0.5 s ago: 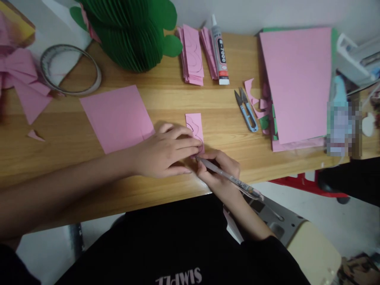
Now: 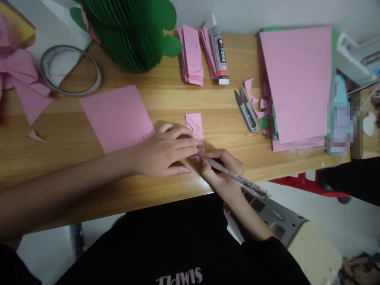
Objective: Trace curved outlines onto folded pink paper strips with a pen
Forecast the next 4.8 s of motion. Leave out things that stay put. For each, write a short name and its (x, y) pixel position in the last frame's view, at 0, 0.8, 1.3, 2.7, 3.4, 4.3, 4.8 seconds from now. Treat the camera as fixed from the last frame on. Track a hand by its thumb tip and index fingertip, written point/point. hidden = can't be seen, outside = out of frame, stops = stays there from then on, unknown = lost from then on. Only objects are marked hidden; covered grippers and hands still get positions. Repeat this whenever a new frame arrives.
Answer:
white pen: (234, 177) (230, 176) (232, 176) (232, 176) (235, 174) (214, 191) (215, 201)
wavy pink paper template: (192, 134) (192, 134) (192, 134) (192, 134) (192, 134) (182, 133) (168, 153)
left hand: (190, 164)/(199, 152) (191, 164)/(198, 154) (192, 165)/(198, 154) (191, 164)/(198, 153) (188, 164)/(199, 153) (177, 173)/(190, 161) (165, 184)/(170, 183)
right hand: (204, 161)/(204, 158) (199, 162)/(198, 161) (199, 161)/(199, 160) (199, 161)/(199, 159) (202, 162)/(202, 159) (203, 168)/(198, 156) (209, 180)/(200, 170)

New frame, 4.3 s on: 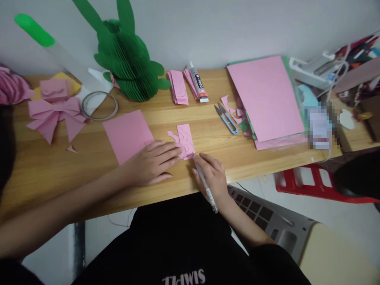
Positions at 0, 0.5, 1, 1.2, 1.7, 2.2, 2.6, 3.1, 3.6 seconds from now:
white pen: (205, 186) (207, 196) (223, 210) (207, 197) (218, 216) (228, 148) (195, 94) (196, 116) (178, 99)
folded pink strip with traced curves: (186, 141) (186, 141) (186, 141) (186, 141) (196, 173) (204, 115) (180, 85) (179, 87) (177, 79)
wavy pink paper template: (176, 140) (165, 155) stops
left hand: (173, 173)/(183, 162) (162, 179)/(166, 178) (187, 205)/(190, 208) (194, 202)/(197, 204) (197, 213)/(199, 210) (177, 180)/(179, 183) (156, 162)/(166, 163) (139, 157)/(137, 146) (141, 156)/(138, 146)
right hand: (195, 168)/(190, 157) (200, 177)/(192, 169) (211, 190)/(213, 186) (202, 183)/(210, 181) (207, 199)/(220, 197) (214, 131)/(228, 131) (186, 86)/(196, 87) (196, 106)/(198, 103) (172, 95)/(185, 90)

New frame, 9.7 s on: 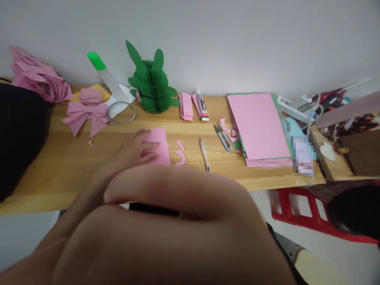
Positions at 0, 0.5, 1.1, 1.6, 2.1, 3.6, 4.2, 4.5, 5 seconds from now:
small pink paper sheet: (156, 148) (156, 148) (156, 148) (151, 145) (160, 150) (154, 96) (174, 118) (180, 123) (176, 128)
left hand: (154, 153)/(156, 146) (150, 167)/(151, 146) (150, 171)/(153, 150) (147, 171)/(151, 149) (143, 141)/(152, 134) unknown

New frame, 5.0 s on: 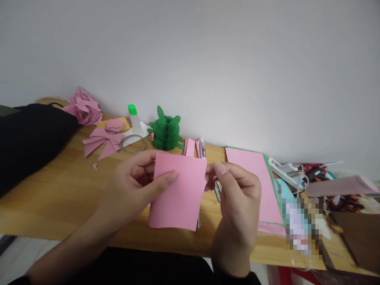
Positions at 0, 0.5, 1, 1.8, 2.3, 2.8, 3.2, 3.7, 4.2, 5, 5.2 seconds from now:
small pink paper sheet: (178, 191) (179, 194) (178, 197) (178, 199) (177, 201) (177, 201) (176, 202) (177, 202) (179, 201) (184, 209) (184, 207)
left hand: (179, 171)/(175, 165) (179, 175)/(176, 171) (177, 175)/(177, 173) (178, 177)/(177, 174) (177, 180)/(179, 173) (177, 179)/(179, 171) (179, 181)/(179, 171) (177, 183)/(180, 174) (180, 182)/(181, 173) (173, 164)/(179, 168) (172, 165)/(174, 166)
right hand: (214, 164)/(207, 175) (204, 171)/(205, 176) (203, 173)/(204, 179) (204, 174)/(204, 183) (204, 174)/(205, 183) (202, 177)/(205, 181) (203, 177)/(207, 180) (203, 178)/(205, 180) (205, 175)/(206, 184) (211, 176)/(212, 186) (211, 176)/(213, 187)

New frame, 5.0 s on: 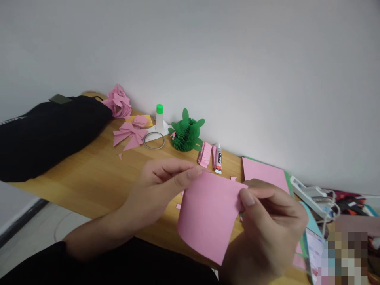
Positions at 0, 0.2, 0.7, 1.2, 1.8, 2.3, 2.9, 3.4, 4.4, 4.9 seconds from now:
small pink paper sheet: (210, 216) (211, 215) (207, 203) (214, 192) (201, 193) (177, 229) (178, 237) stops
left hand: (206, 171)/(210, 175) (207, 171)/(207, 172) (217, 197)/(215, 184) (204, 178)/(195, 180) (186, 172)/(183, 178) (184, 204)/(175, 206) (178, 246)/(182, 231) (169, 254)/(179, 228) (168, 251)/(180, 229) (170, 249)/(179, 229)
right hand: (240, 188)/(241, 199) (240, 188)/(241, 200) (232, 182)/(236, 195) (241, 176)/(244, 186) (231, 180)/(231, 191) (206, 236)/(209, 247) (182, 258)/(177, 268) (182, 254)/(177, 267) (182, 234)/(183, 222) (185, 235)/(191, 227)

